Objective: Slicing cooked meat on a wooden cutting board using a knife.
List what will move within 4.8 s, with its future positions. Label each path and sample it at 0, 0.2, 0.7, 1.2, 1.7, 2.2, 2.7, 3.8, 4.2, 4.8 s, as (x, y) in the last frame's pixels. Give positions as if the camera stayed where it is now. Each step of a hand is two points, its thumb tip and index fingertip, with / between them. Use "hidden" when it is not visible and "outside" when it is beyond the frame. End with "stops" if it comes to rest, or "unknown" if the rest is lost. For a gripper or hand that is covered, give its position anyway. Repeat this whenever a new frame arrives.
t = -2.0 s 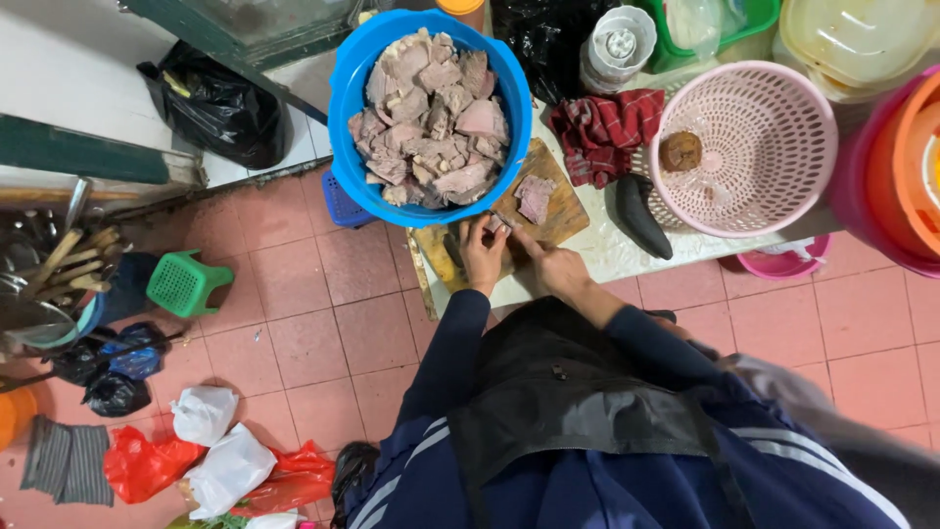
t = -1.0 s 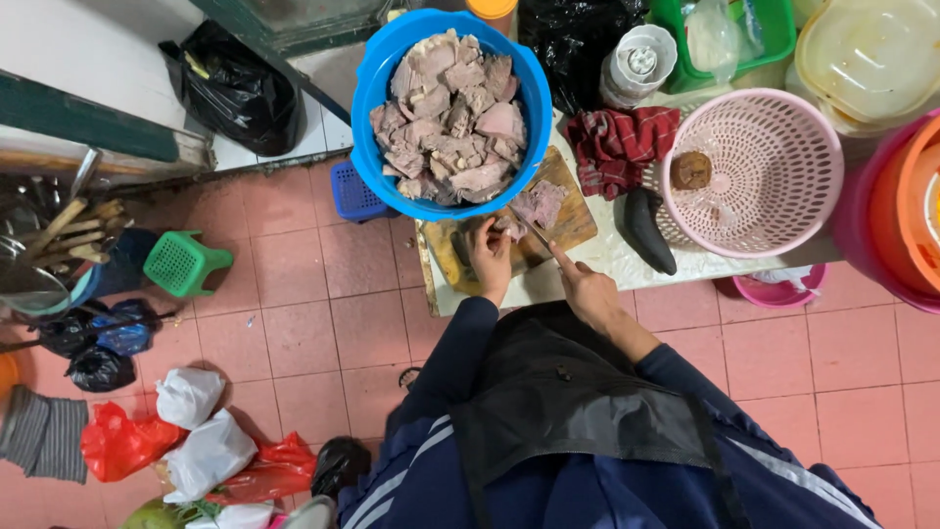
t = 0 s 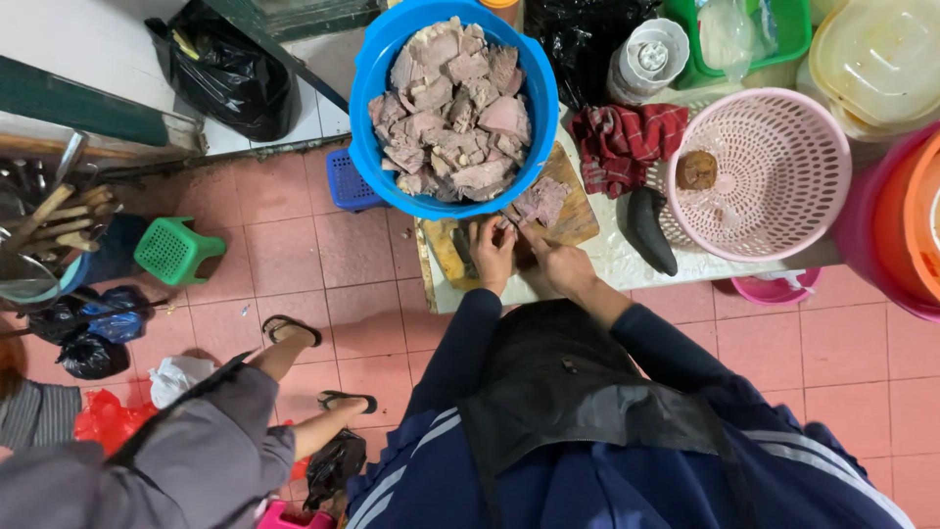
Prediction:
red-handled knife: (526, 232) (534, 245) (549, 253) (535, 242) (528, 237) (534, 244) (541, 246) (637, 248) (645, 234) (593, 216)
pile of cooked meat slices: (542, 201) (542, 201) (542, 201) (542, 201) (542, 201) (542, 201) (542, 201) (533, 187) (527, 204) (437, 154)
left hand: (511, 228)/(499, 219) (512, 228)/(500, 219) (513, 226)/(501, 217) (511, 223)/(501, 214) (507, 222)/(500, 218) (508, 222)/(502, 218) (508, 219)/(504, 216) (546, 192)/(554, 183) (541, 210)/(547, 207) (462, 150)/(465, 147)
right hand: (529, 252)/(518, 227) (555, 276)/(543, 248) (575, 280)/(563, 251) (561, 278)/(551, 249) (546, 266)/(537, 242) (557, 281)/(546, 249) (562, 278)/(549, 250) (667, 288)/(656, 254) (675, 275)/(662, 242) (618, 256)/(606, 221)

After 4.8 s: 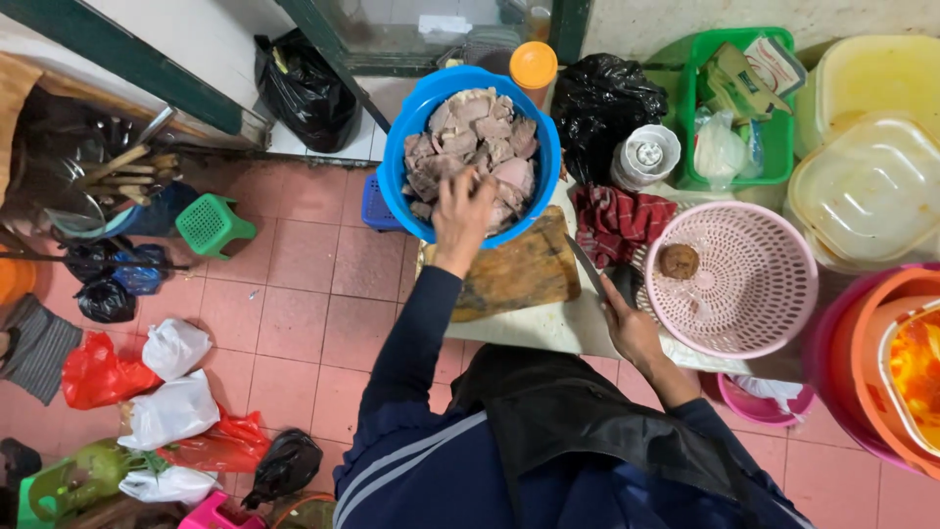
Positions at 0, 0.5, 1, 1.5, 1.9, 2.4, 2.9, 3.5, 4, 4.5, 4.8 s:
red-handled knife: (589, 270) (582, 270) (583, 267) (585, 270) (586, 274) (586, 276) (582, 270) (586, 272) (586, 270) (591, 287) (598, 305)
large chunk of cooked meat: hidden hidden hidden hidden hidden hidden hidden (493, 177) (492, 151) (586, 197) (603, 241)
left hand: (486, 183)/(488, 181) (453, 122)/(447, 107) (471, 143)/(463, 102) (484, 149)/(479, 107) (486, 220)/(501, 185) (448, 144)/(453, 134) (478, 209)/(482, 185) (493, 199)/(481, 155) (513, 162)/(492, 142) (596, 221)/(566, 169) (594, 256)/(588, 223)
right hand: (605, 312)/(600, 277) (594, 313)/(594, 280) (594, 313)/(595, 280) (597, 315)/(598, 283) (599, 318)/(600, 286) (598, 319)/(599, 288) (595, 317)/(598, 285) (598, 315)/(601, 284) (596, 315)/(601, 283) (596, 332)/(604, 301) (600, 336)/(608, 307)

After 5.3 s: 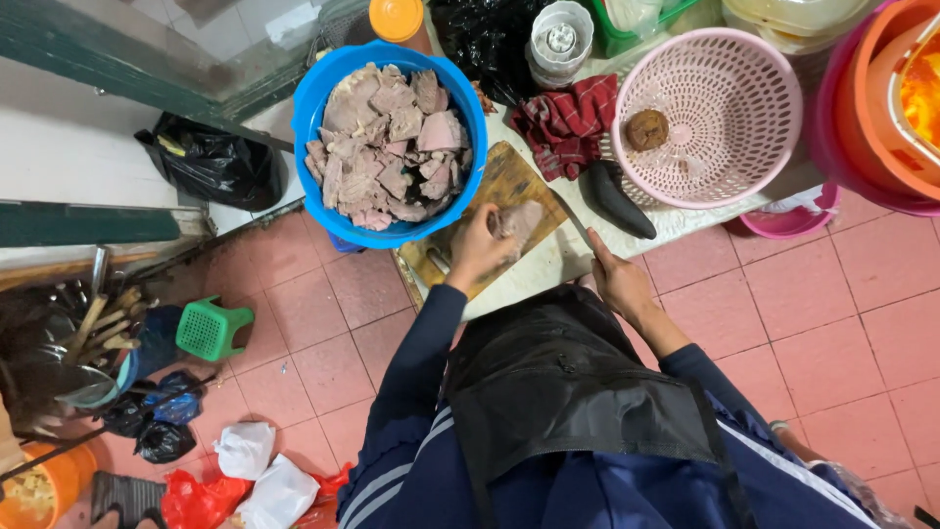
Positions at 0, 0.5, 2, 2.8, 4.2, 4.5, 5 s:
red-handled knife: (576, 223) (544, 228) (529, 233) (513, 232) (533, 227) (525, 211) (526, 242)
large chunk of cooked meat: (517, 223) (508, 228) (492, 222) (493, 221) (495, 228) (492, 225) (485, 226)
left hand: (520, 245)/(505, 216) (527, 261)/(509, 207) (516, 230)/(477, 211) (509, 240)/(481, 220) (511, 240)/(481, 225) (508, 242)/(477, 226) (505, 234)/(476, 217)
right hand: (596, 266)/(591, 231) (571, 267)/(555, 237) (576, 273)/(553, 246) (552, 258)/(529, 237) (561, 256)/(543, 228) (558, 242)/(545, 218) (568, 271)/(545, 247)

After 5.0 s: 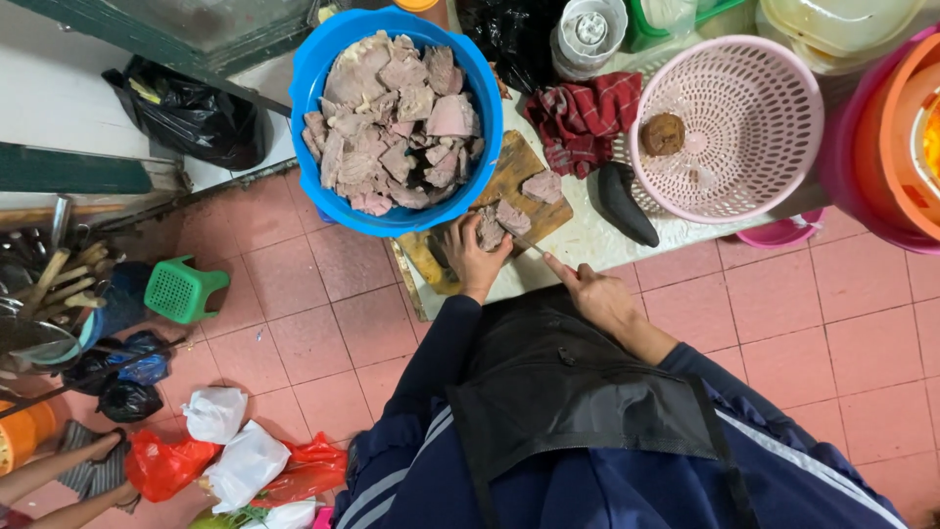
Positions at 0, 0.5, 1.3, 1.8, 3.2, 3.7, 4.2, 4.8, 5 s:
red-handled knife: (532, 247) (508, 228) (508, 224) (509, 222) (570, 227) (548, 189) (540, 174) (601, 216) (601, 224)
wooden cutting board: (488, 213) (488, 213) (488, 213) (488, 213) (488, 213) (480, 223) (483, 222) (509, 236) (509, 236)
large chunk of cooked meat: (492, 229) (489, 231) (490, 228) (489, 229) (488, 237) (497, 237) (528, 260) (530, 244) (525, 238)
thin cooked meat slices: (542, 187) (542, 187) (542, 187) (542, 187) (466, 145) hidden hidden hidden hidden
left hand: (510, 236)/(482, 217) (509, 236)/(484, 218) (508, 230)/(477, 216) (506, 230)/(475, 212) (490, 159)/(468, 131) (495, 255)/(490, 225) (510, 262)/(490, 245) (519, 243)/(525, 249) (518, 244)/(520, 248)
right hand: (572, 281)/(551, 254) (528, 247)/(509, 224) (545, 256)/(524, 229) (549, 258)/(526, 231) (584, 268)/(583, 236) (546, 223)/(558, 194) (554, 224)/(562, 191) (599, 262)/(613, 243) (602, 270)/(611, 245)

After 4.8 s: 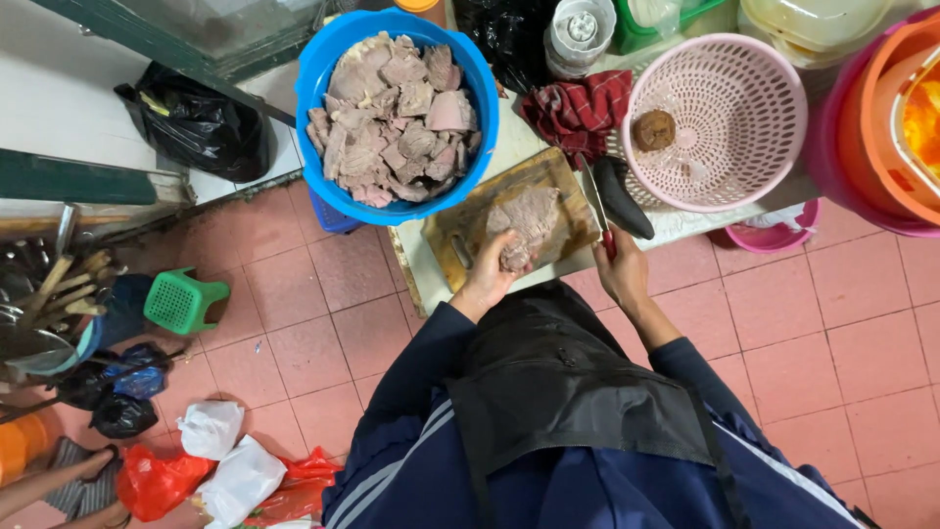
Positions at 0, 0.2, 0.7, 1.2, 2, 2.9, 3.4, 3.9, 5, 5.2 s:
red-handled knife: (595, 201) (595, 209) (586, 224) (564, 241) (513, 218) (519, 223) (560, 245) (580, 248) (589, 243) (589, 242)
large chunk of cooked meat: (526, 225) (521, 221) (517, 214) (517, 213) (508, 210) (519, 213) (522, 205) stops
half chunk of cooked meat: hidden hidden hidden hidden hidden hidden (495, 258) (464, 238) (450, 243) (450, 243)
left hand: (515, 223)/(521, 231) (514, 227)/(516, 231) (510, 236)/(516, 214) (505, 240)/(498, 215) (499, 239)/(500, 222) (505, 245)/(502, 223) (489, 258)/(475, 262) (467, 240)/(439, 206) (523, 227)/(509, 198) (512, 228)/(512, 217)
right hand: (594, 246)/(607, 228) (597, 253)/(606, 229) (600, 265)/(600, 240) (586, 271)/(586, 253) (536, 239)/(545, 233) (547, 244)/(557, 236) (590, 273)/(602, 270) (607, 283)/(617, 281) stops

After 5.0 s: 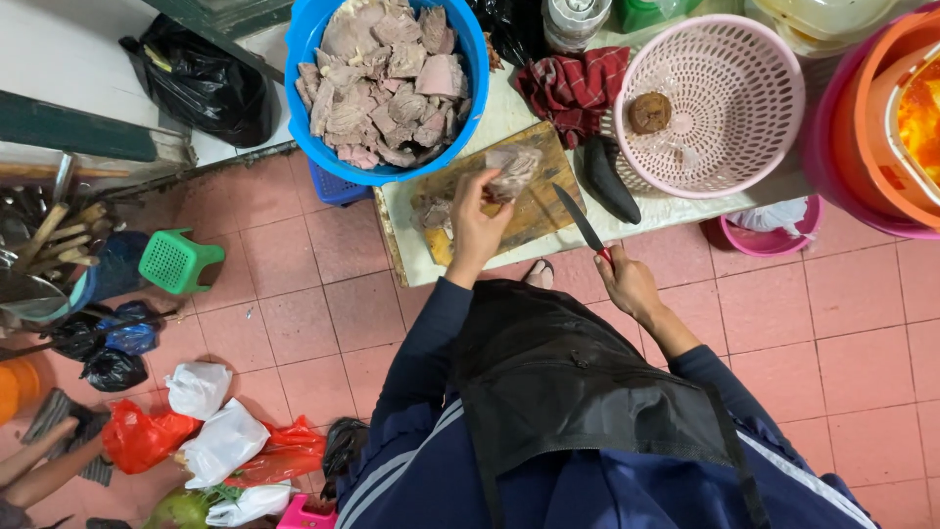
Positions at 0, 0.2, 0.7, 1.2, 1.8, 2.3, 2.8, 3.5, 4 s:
red-handled knife: (582, 223) (582, 223) (581, 217) (564, 217) (570, 216) (545, 216) (521, 184) (531, 185) (555, 216)
large chunk of cooked meat: (510, 172) (510, 172) (516, 190) (518, 196) (519, 190) (516, 192) stops
left hand: (515, 201)/(501, 168) (502, 200)/(502, 188) (520, 216)/(519, 177) (532, 214)/(511, 183) (533, 207)/(505, 175) (524, 201)/(498, 181) (526, 197)/(498, 181) (525, 198)/(499, 179) (516, 194)/(496, 175)
right hand: (596, 260)/(607, 263) (598, 262)/(609, 264) (594, 256)/(599, 247) (582, 256)/(588, 246) (584, 251)/(588, 237) (577, 252)/(582, 241) (544, 214)/(557, 209) (556, 219)/(567, 214) (569, 246)/(585, 243)

